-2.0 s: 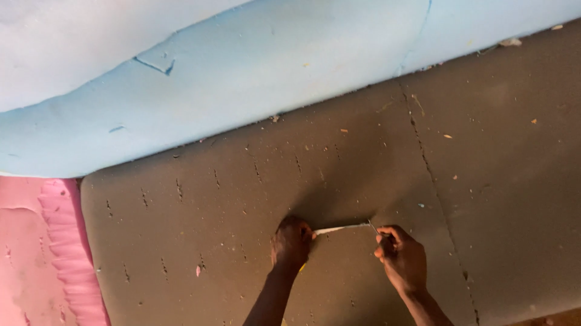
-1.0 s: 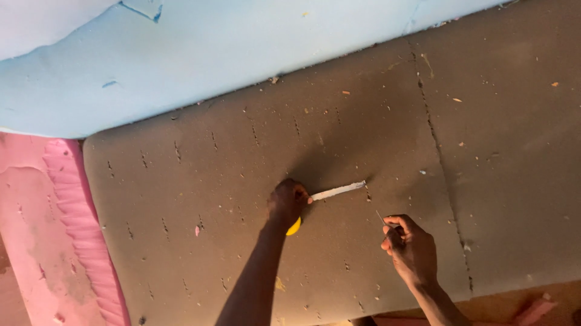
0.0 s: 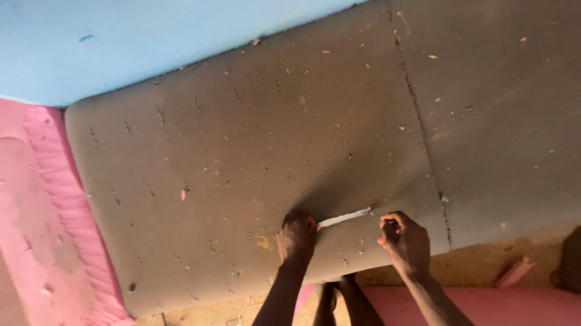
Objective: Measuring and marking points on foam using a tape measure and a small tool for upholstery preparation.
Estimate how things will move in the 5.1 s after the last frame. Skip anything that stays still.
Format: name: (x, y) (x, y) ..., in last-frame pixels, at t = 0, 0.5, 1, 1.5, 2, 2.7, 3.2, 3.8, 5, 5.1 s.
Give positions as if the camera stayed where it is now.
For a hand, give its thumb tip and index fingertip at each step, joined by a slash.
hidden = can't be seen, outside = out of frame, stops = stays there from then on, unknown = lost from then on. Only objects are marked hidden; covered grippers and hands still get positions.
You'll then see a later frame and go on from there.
yellow tape measure: (317, 231) (318, 233) (332, 272) (335, 269) (335, 266) (301, 235) (301, 110) (302, 98) (333, 171) (336, 172)
thin metal marking tool: (380, 217) (380, 228) (398, 262) (393, 258) (395, 258) (399, 207) (413, 134) (377, 54) (413, 130) (416, 133)
left hand: (317, 226)/(314, 232) (316, 227)/(313, 234) (335, 268)/(328, 272) (337, 266)/(330, 271) (337, 265)/(329, 269) (313, 205)/(310, 207) (314, 80)/(313, 84) (308, 69)/(309, 74) (344, 145)/(343, 147) (347, 146)/(344, 146)
right hand: (386, 225)/(380, 222) (385, 234)/(381, 230) (404, 269)/(400, 263) (395, 264)/(393, 257) (398, 263)/(394, 258) (413, 216)/(400, 214) (427, 144)/(415, 143) (383, 64)/(377, 58) (425, 135)/(412, 132) (426, 142)/(416, 138)

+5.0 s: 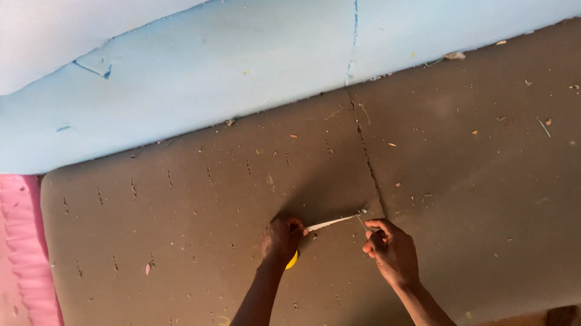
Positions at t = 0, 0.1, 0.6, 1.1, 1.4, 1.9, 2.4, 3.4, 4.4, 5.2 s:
yellow tape measure: (291, 257) (294, 260) (294, 260) (291, 260) (289, 264) outside outside outside outside outside
thin metal marking tool: (365, 226) (368, 229) (366, 222) (362, 228) (376, 256) (391, 312) (391, 301) outside outside outside
left hand: (304, 230)/(303, 232) (306, 233)/(303, 233) (299, 228)/(301, 231) (297, 229)/(300, 233) (305, 235)/(304, 236) (318, 311)/(325, 320) (326, 312)/(325, 314) outside outside outside
right hand: (374, 234)/(365, 227) (376, 241)/(369, 234) (372, 228)/(367, 222) (368, 237)/(364, 230) (383, 266)/(377, 260) (402, 322)/(395, 314) (400, 312)/(392, 305) outside outside outside

